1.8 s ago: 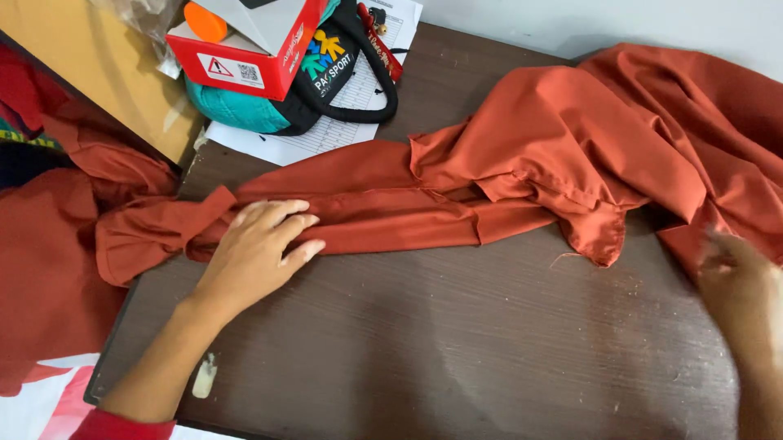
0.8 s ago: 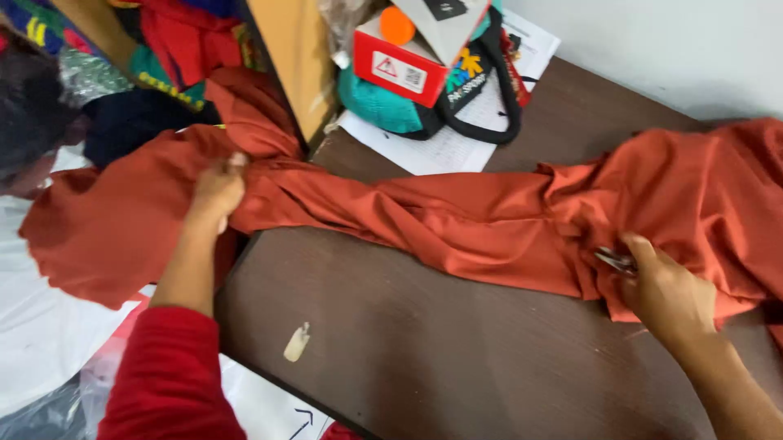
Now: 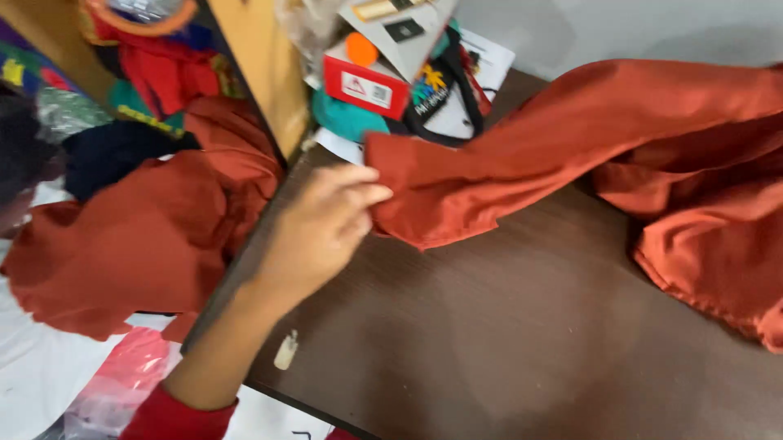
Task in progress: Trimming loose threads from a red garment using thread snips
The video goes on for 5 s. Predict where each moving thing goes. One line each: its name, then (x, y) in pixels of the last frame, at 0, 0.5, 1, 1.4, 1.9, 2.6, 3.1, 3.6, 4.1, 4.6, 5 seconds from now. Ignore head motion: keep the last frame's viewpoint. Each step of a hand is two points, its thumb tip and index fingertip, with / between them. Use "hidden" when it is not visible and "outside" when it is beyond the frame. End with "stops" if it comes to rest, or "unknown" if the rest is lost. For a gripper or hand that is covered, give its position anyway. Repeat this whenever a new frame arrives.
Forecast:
rust-red garment: (636, 153) (691, 205) (729, 229) (712, 221) (702, 219) (698, 219) (699, 226) (697, 221) (705, 222) (711, 227) (719, 229)
red-handled thread snips: (655, 290) (706, 319) (609, 347) (588, 386) (565, 365) (595, 361) (570, 382) (537, 412) (620, 360) (613, 372) (589, 379)
left hand: (354, 204)/(374, 187) (422, 224)/(411, 223) (556, 319)/(541, 301) (554, 317)/(552, 311) (549, 312)/(549, 311) (558, 324)/(545, 328) (551, 329)/(546, 344) (542, 312)/(528, 327) (561, 335)/(546, 347) (543, 346)/(551, 343) (550, 355)/(557, 352)

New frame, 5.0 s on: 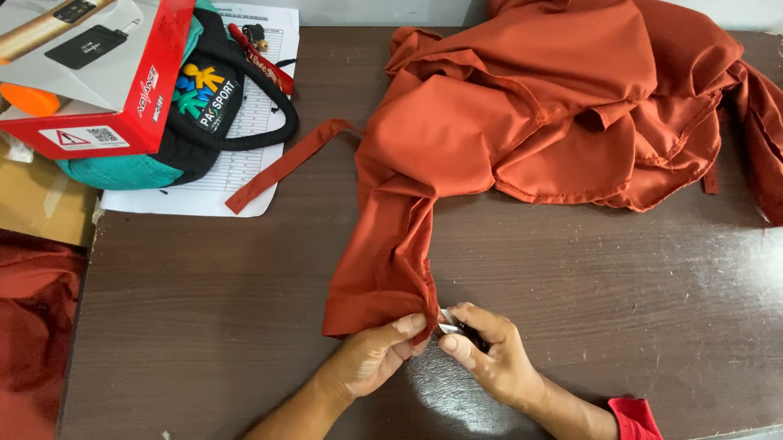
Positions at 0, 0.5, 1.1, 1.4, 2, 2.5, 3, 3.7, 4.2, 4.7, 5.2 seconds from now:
red-handled thread snips: (459, 328) (464, 326) (460, 319) (468, 304) (491, 296) (486, 331) (483, 330) (453, 345) (456, 311) (448, 347) (483, 307)
left hand: (423, 318)/(430, 311) (425, 314)/(426, 327) (423, 312)/(427, 321) (426, 317)/(432, 317) (453, 335)/(463, 318) (421, 310)/(429, 293) (441, 321)/(447, 298) (419, 300)/(427, 292) (421, 308)/(437, 304) (422, 312)/(434, 306) (443, 334)/(437, 324)
right hand: (444, 339)/(439, 330) (448, 333)/(443, 333) (445, 330)/(448, 311) (454, 316)/(450, 317) (461, 301)/(466, 317) (444, 325)/(447, 318) (459, 310)/(459, 302) (442, 344)/(444, 340) (441, 324)/(449, 308) (439, 348)/(439, 335) (448, 316)/(438, 309)

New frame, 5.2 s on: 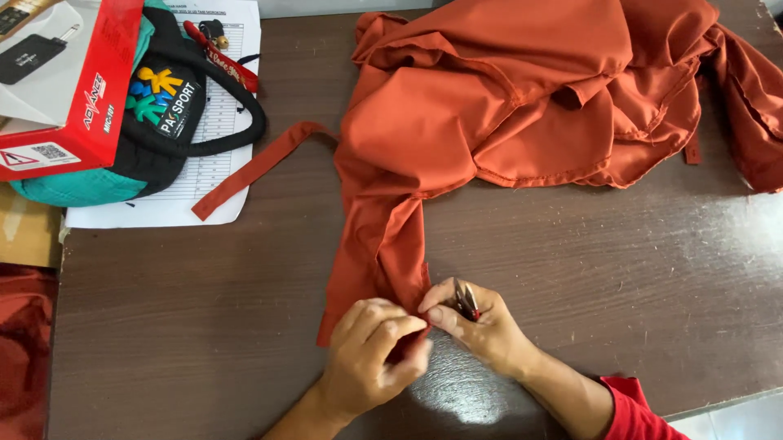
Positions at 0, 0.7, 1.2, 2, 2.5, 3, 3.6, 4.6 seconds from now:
rust-red garment: (502, 112) (504, 113) (502, 116) (501, 122) (494, 124) (498, 125) (497, 127) (484, 127)
red-handled thread snips: (466, 302) (478, 306) (467, 312) (442, 386) (445, 302) (437, 311) (429, 310) (462, 349)
left hand: (424, 333)/(417, 324) (367, 336)/(401, 334) (382, 326)/(405, 337) (376, 283)/(398, 293) (357, 276)/(378, 280) (359, 273)/(379, 283) (369, 277)/(388, 285) (387, 288)/(403, 294)
right hand: (431, 313)/(421, 306) (444, 334)/(431, 319) (437, 323)/(439, 339) (448, 397)/(437, 393) (434, 322)/(436, 297) (428, 328)/(430, 304) (424, 322)/(430, 306) (428, 349)/(434, 353)

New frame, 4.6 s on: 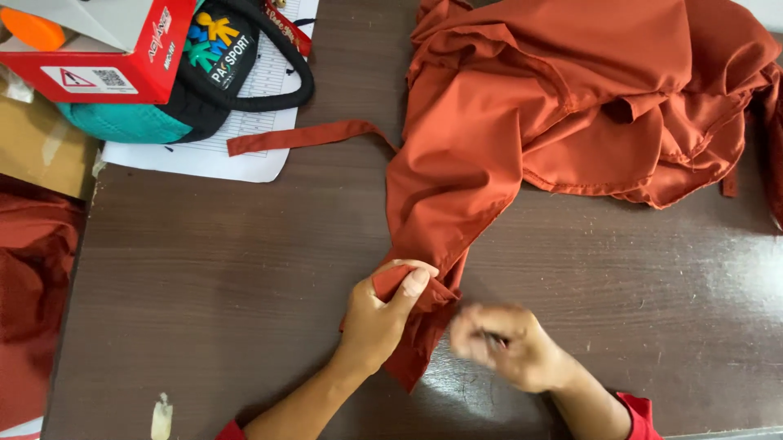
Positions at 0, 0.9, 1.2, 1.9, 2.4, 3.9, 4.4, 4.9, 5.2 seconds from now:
rust-red garment: (548, 122) (551, 121) (551, 120) (552, 122) (566, 123) (560, 123) (569, 118) (559, 113) (561, 114)
red-handled thread snips: (492, 340) (465, 300) (462, 300) (518, 294) (537, 320) (543, 257) (572, 253) (517, 258) (539, 248)
left hand: (422, 270)/(434, 279) (412, 266)/(425, 273) (416, 268)/(429, 276) (432, 282)/(440, 287) (460, 323)/(456, 314) (396, 261)/(410, 233) (446, 295)/(444, 259) (368, 251)/(390, 232) (361, 247)/(401, 236)
right hand: (458, 335)/(461, 340) (455, 312)/(468, 298) (454, 314)/(464, 296) (479, 312)/(469, 286) (511, 327)/(525, 347) (500, 265)/(495, 262) (527, 250)/(529, 245) (485, 267)/(476, 269) (518, 252)/(511, 251)

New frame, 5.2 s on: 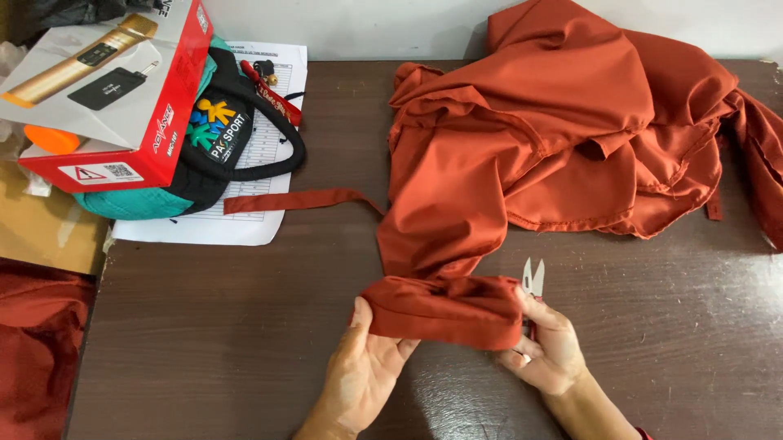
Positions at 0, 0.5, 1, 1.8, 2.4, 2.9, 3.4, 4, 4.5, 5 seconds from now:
rust-red garment: (532, 161) (534, 160) (531, 163) (529, 162) (530, 161) (524, 163) (517, 164) stops
red-handled thread snips: (532, 287) (512, 365) (526, 358) (478, 359) (480, 402) (481, 392) (509, 391) (459, 356) (456, 362) (468, 383)
left hand: (355, 302)/(394, 287) (420, 348)/(427, 352) (421, 346)/(432, 338) (427, 352)/(437, 324) (434, 354)/(443, 334) (444, 382)/(424, 400) (416, 346)/(396, 372) (421, 343)/(438, 330) (422, 346)/(437, 333) (425, 347)/(440, 337)
right hand: (512, 292)/(505, 291) (465, 347)/(479, 326) (481, 355)/(484, 369) (479, 373)/(464, 344) (485, 423)/(464, 399) (469, 377)/(458, 358) (481, 423)/(474, 404) (470, 362)/(460, 337) (470, 372)/(454, 346) (479, 389)/(461, 360)

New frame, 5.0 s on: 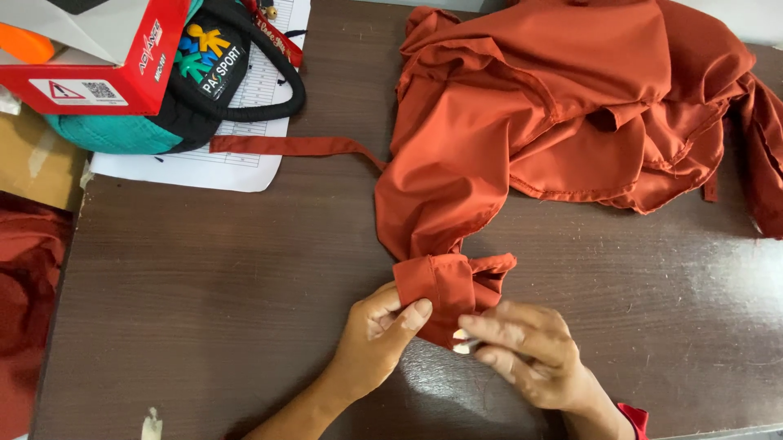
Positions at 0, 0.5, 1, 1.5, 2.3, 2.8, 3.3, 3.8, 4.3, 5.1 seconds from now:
rust-red garment: (538, 125) (539, 123) (550, 122) (554, 122) (566, 118) (564, 123) (567, 122) (563, 122) (564, 124) (554, 122)
red-handled thread snips: (469, 342) (516, 362) (534, 334) (508, 290) (477, 272) (471, 280) (479, 267) (481, 267) (497, 302) (468, 294)
left hand: (425, 306)/(440, 298) (430, 309)/(443, 309) (428, 310)/(443, 298) (367, 259)/(377, 238) (430, 284)/(444, 272) (422, 279)/(431, 276) (440, 295)/(435, 256) (432, 288)/(437, 269) (432, 290)/(439, 269) (431, 293)/(440, 275)
right hand: (479, 348)/(463, 320) (476, 379)/(482, 377) (486, 330)/(481, 329) (476, 275)/(473, 265) (453, 282)/(438, 274) (446, 290)/(433, 280) (455, 288)/(439, 280) (449, 286)/(442, 282) (456, 296)/(455, 276) (469, 306)/(467, 278)

